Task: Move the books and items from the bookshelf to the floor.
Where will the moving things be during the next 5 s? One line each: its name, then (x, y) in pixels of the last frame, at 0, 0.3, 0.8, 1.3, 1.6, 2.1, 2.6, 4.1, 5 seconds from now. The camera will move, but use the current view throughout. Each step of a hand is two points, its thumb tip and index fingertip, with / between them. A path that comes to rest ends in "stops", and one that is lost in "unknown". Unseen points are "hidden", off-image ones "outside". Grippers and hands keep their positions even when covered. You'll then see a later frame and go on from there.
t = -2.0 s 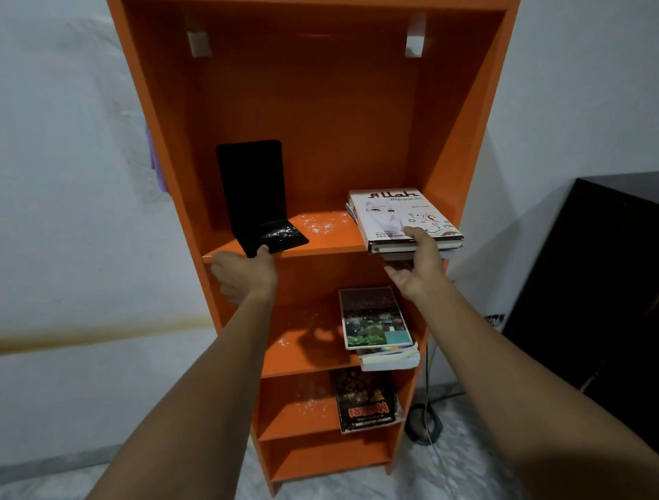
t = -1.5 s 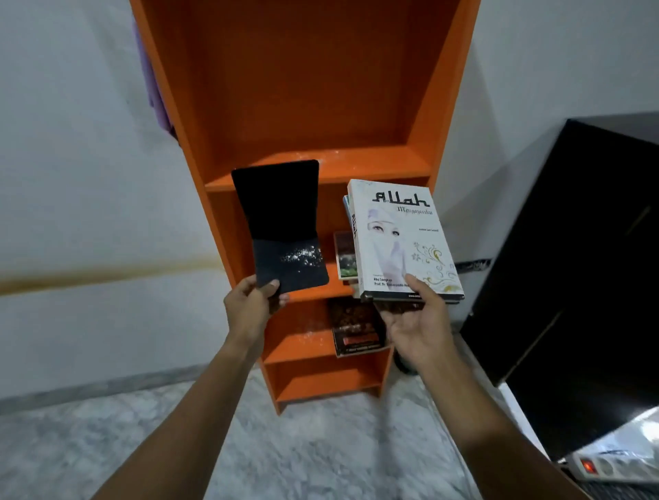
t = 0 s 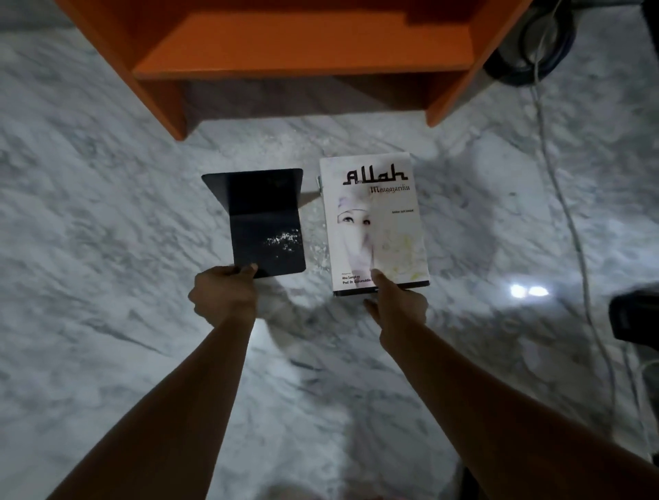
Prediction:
left hand: (252, 263)/(238, 269) (279, 255)/(261, 260) unknown
right hand: (370, 273)/(380, 286) (393, 236)/(401, 258) unknown

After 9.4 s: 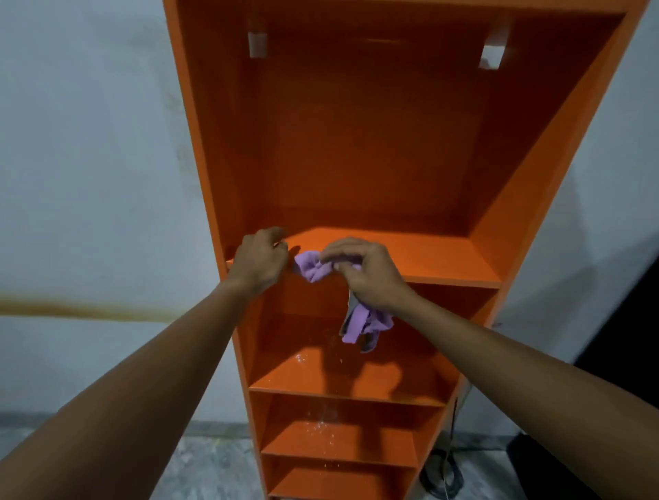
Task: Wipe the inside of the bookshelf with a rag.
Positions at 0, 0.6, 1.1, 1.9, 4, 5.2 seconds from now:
purple rag: (352, 299) (340, 248) (280, 245) (289, 280) (381, 343) (321, 385)
left hand: (287, 237)/(284, 229) (228, 247)/(218, 236) (230, 249)/(227, 236) (258, 306)/(250, 255) (323, 348)/(318, 342) (280, 377)/(282, 372)
right hand: (343, 266)/(321, 262) (327, 218)/(335, 234) (257, 211)/(258, 215) (306, 290)/(277, 267) (362, 344)/(366, 333) (333, 379)/(315, 361)

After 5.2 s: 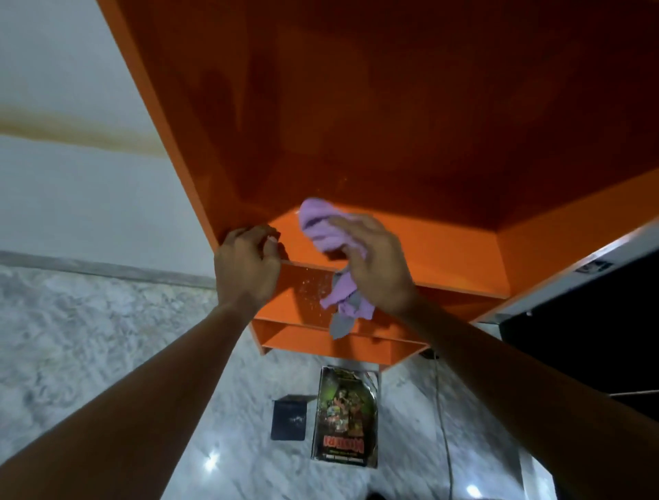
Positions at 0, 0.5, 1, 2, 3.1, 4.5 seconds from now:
purple rag: (338, 258) (351, 232) (299, 229) (292, 298) (291, 308) (371, 356)
left hand: (271, 239)/(276, 232) (262, 251)/(243, 254) (227, 234)/(218, 220) (228, 283)/(207, 245) (239, 316)/(237, 275) (362, 342)/(361, 331)
right hand: (354, 250)/(329, 221) (337, 179)/(342, 171) (259, 189)/(254, 169) (305, 280)/(300, 259) (303, 275)/(290, 251) (374, 352)/(385, 335)

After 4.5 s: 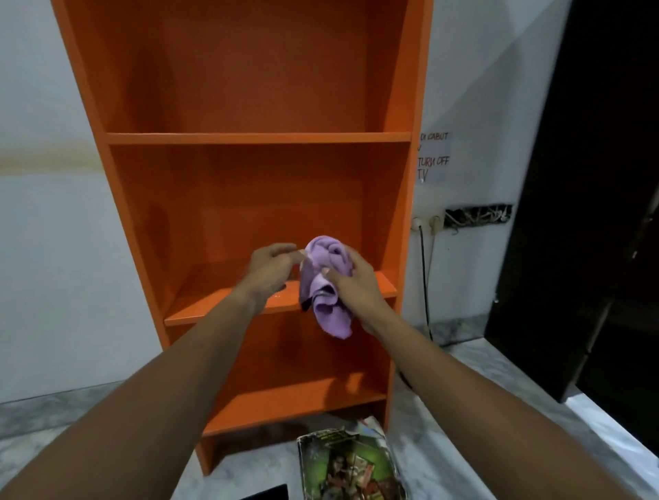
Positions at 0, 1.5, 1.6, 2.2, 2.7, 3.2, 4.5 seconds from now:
purple rag: (326, 283) (284, 298) (293, 280) (278, 275) (256, 300) (249, 297) (197, 329)
left hand: (305, 252)/(303, 249) (233, 270)/(227, 277) (233, 269)/(227, 276) (230, 267)/(225, 264) (199, 289)/(195, 273) (160, 307)/(152, 300) (158, 315)/(157, 303)
right hand: (327, 271)/(331, 248) (280, 289)/(265, 277) (291, 270)/(284, 251) (256, 261)/(252, 260) (244, 296)/(232, 287) (247, 280)/(235, 267) (193, 323)/(167, 311)

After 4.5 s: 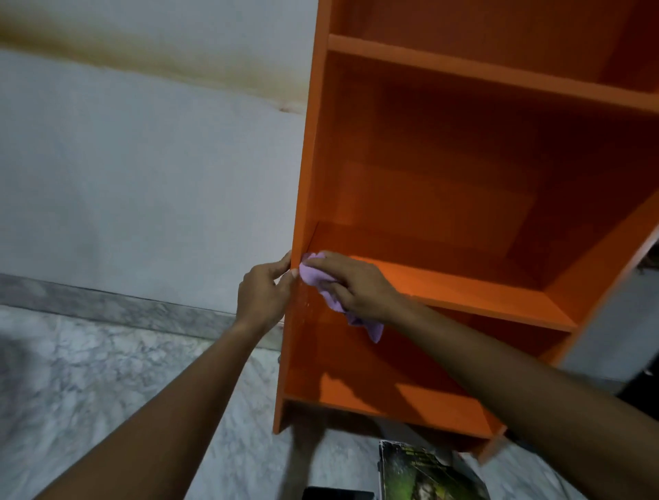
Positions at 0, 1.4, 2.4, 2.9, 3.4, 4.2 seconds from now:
purple rag: (334, 293) (509, 383) (451, 371) (349, 390) (422, 404) (330, 370)
left hand: (299, 263)/(296, 250) (393, 367)/(390, 295) (343, 392)/(337, 366) (308, 416)/(311, 403) (316, 417)/(311, 406) (284, 385)/(279, 390)
right hand: (331, 284)/(307, 262) (518, 361)/(516, 346) (429, 351)/(431, 342) (335, 386)/(330, 366) (413, 385)/(421, 386) (327, 357)/(316, 344)

